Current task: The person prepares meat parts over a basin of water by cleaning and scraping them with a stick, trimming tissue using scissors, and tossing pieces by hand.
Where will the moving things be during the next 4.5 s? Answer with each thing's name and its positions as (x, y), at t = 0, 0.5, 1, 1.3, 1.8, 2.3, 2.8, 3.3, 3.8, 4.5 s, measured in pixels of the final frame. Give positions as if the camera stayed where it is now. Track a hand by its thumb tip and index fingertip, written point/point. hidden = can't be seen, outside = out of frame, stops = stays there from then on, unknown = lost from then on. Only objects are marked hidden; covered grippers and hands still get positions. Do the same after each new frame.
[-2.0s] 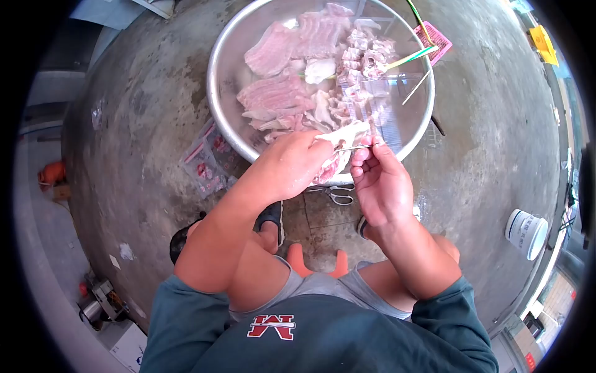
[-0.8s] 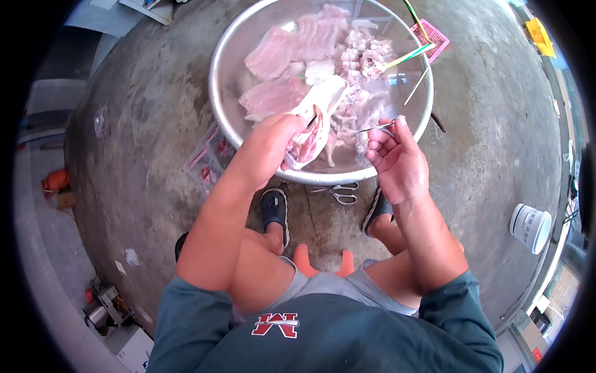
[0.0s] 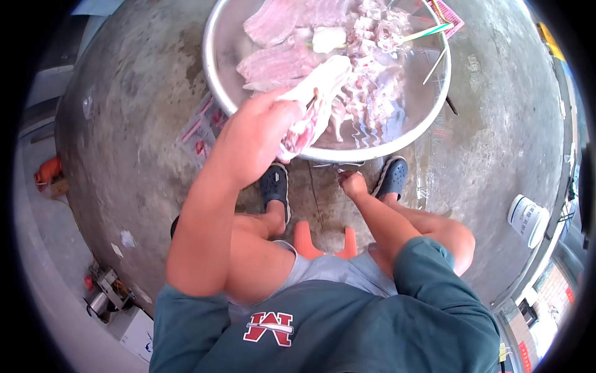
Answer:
raw duck head: (312, 105) (318, 105) (324, 107) (319, 113) (308, 126) (301, 139) (262, 149) (245, 121) (243, 102) (279, 67)
small thin metal scissors: (341, 173) (335, 180) (326, 186) (322, 188) (324, 188) (328, 186) (327, 182) (323, 169) stops
left hand: (296, 106)/(310, 105) (301, 101)/(320, 103) (309, 103)/(328, 108) (300, 101)/(323, 108) (285, 116)/(311, 123) (279, 126)/(296, 145) (246, 134)/(278, 149) (226, 113)/(251, 128) (220, 103)/(260, 87) (270, 65)/(291, 68)
right hand: (340, 176)/(340, 175) (334, 186)/(335, 185) (326, 190)/(325, 188) (326, 179)/(321, 179) (321, 186)/(323, 187) (325, 181)/(327, 183) (328, 182)/(333, 182) (344, 164)/(349, 164) (437, 80)/(451, 85) (401, 68)/(391, 67)

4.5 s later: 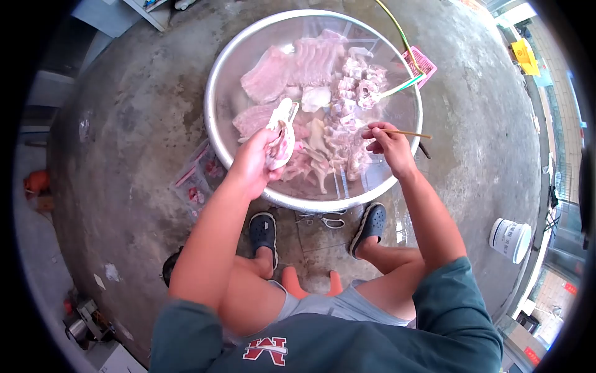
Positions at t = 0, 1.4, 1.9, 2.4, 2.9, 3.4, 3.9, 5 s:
raw duck head: (281, 133) (373, 166) (365, 175) (362, 175) (359, 173) (358, 172) (369, 156) (350, 126)
wooden chopstick: (400, 132) (441, 176) (430, 180) (436, 183) (432, 190) (426, 175) (416, 212) (341, 106)
left hand: (274, 131)/(291, 135) (371, 158)/(356, 168) (366, 161)/(351, 173) (358, 159)/(349, 173) (355, 156)/(346, 168) (355, 157)/(345, 171) (356, 128)/(377, 143) (365, 146)/(354, 124)
right hand: (377, 129)/(369, 128) (411, 167)/(408, 168) (394, 172)/(393, 176) (404, 170)/(403, 173) (394, 173)/(396, 176) (394, 165)/(391, 169) (393, 180)/(396, 173) (358, 179)/(352, 172)

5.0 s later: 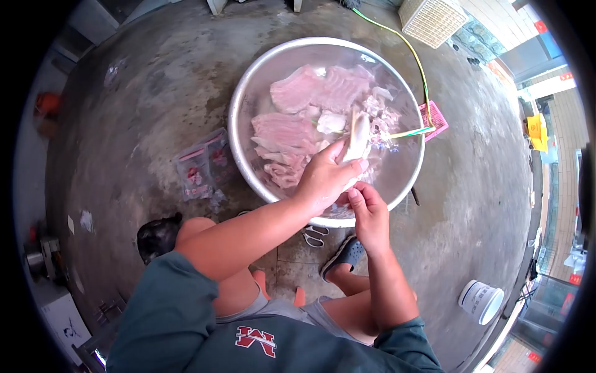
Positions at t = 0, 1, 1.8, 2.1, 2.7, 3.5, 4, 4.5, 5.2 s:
raw duck head: (357, 145) (341, 151) (329, 134) (329, 138) (355, 167) (320, 216) (314, 181) (298, 173) (303, 162)
wooden chopstick: (354, 126) (406, 202) (364, 152) (341, 166) (352, 166) (323, 214) (399, 189) (430, 206) (440, 213)
left hand: (364, 162)/(360, 144) (335, 164)/(329, 147) (321, 149)/(317, 134) (324, 151)/(318, 134) (338, 176)/(344, 161) (307, 223)/(308, 215) (320, 173)/(323, 178) (302, 181)/(292, 173) (302, 173)/(301, 160)
right hand: (351, 191)/(347, 185) (438, 176)/(428, 177) (365, 166)/(359, 158) (349, 185)/(341, 177) (355, 182)/(344, 181) (334, 215)/(326, 203) (396, 190)/(393, 186) (421, 200)/(422, 193) (434, 207)/(433, 198)

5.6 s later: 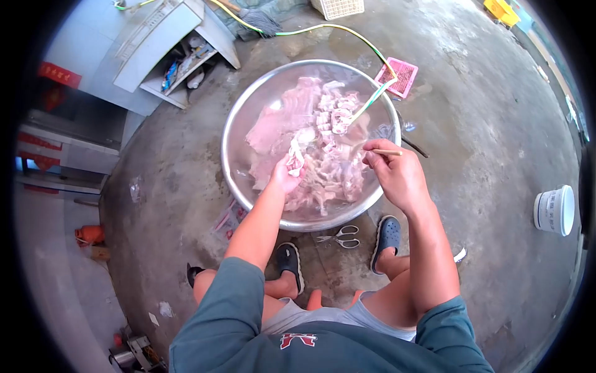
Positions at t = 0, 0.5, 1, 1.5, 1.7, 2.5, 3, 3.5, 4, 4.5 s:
raw duck head: (294, 159) (277, 155) (288, 165) (289, 164) (289, 168) (272, 160) (275, 157) (295, 182) stops
wooden chopstick: (383, 152) (348, 176) (347, 205) (328, 189) (336, 175) (309, 177) (317, 160) (313, 154) (318, 159) (317, 160)
left hand: (288, 154)/(298, 154) (272, 153)/(285, 149) (276, 162)/(293, 154) (284, 166)/(299, 159) (285, 162)/(302, 158) (268, 157)/(278, 154) (276, 169)/(279, 155) (285, 182)/(300, 179) (287, 178)/(297, 177) (283, 179)/(292, 181)
right hand: (372, 155)/(369, 150) (347, 178)/(341, 177) (325, 206)/(317, 205) (305, 188)/(309, 185) (308, 181)/(312, 178) (288, 175)/(291, 172) (316, 154)/(309, 156) (298, 165)/(298, 165) (304, 162)/(306, 168) (302, 163)/(305, 168)

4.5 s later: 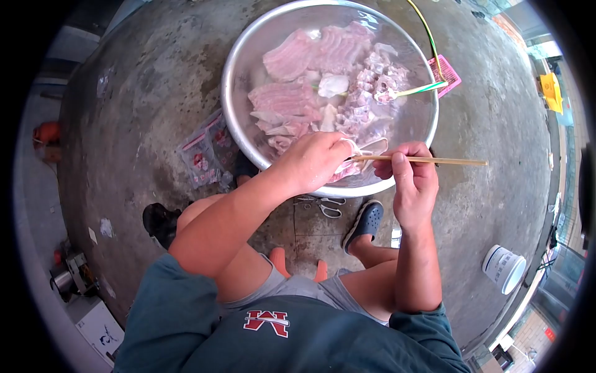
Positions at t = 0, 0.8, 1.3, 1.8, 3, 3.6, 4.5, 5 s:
raw duck head: (356, 159) (352, 152) (355, 150) (351, 134) (363, 121) (347, 167) (354, 143) (357, 142)
wooden chopstick: (419, 159) (405, 164) (404, 157) (391, 197) (352, 103) (361, 164) (387, 156) (431, 191)
left hand: (346, 147)/(347, 150) (339, 140)/(337, 145) (341, 139)/(339, 145) (354, 126)/(366, 129) (365, 144)/(357, 115) (334, 177)/(347, 154) (349, 159)/(356, 137) (352, 158)/(358, 136)
right hand: (399, 151)/(393, 154) (377, 155)/(372, 157) (372, 150)/(370, 155) (366, 162)/(370, 157) (369, 151)/(360, 152) (365, 168)/(366, 160) (401, 147)/(408, 134) (425, 177)/(399, 167)

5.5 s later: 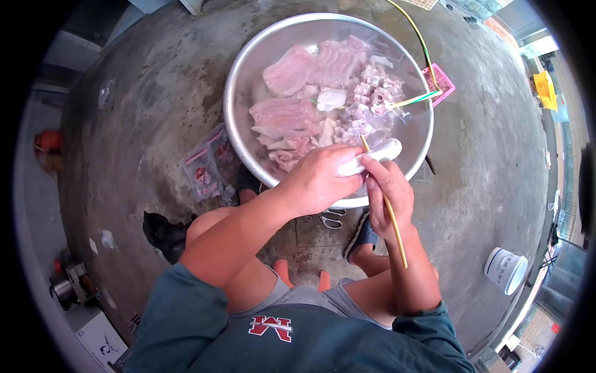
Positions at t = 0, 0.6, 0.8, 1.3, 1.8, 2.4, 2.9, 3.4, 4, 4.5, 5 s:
raw duck head: (365, 159) (348, 157) (328, 130) (304, 162) (316, 153) (314, 153) (306, 146) (307, 145) (357, 170) (335, 206) (294, 166)
wooden chopstick: (386, 200) (357, 161) (377, 168) (428, 153) (409, 156) (399, 160) (372, 184) (320, 232) (293, 262) stops
left hand: (362, 175)/(365, 152) (347, 164)/(345, 154) (329, 137)/(325, 137) (305, 153)/(306, 157) (316, 137)/(322, 144) (313, 145)/(317, 148) (307, 140)/(311, 142) (311, 152)/(311, 140) (348, 178)/(364, 159) (342, 197)/(346, 189) (302, 133)/(316, 135)
right hand: (372, 180)/(367, 160) (358, 175)/(359, 163) (386, 183)/(388, 171) (458, 163)/(449, 152) (442, 162)/(439, 152) (430, 168)/(429, 158) (400, 191)/(396, 181) (338, 244)/(337, 204) (370, 186)/(367, 167) (360, 195)/(352, 189) (322, 230)/(321, 235)

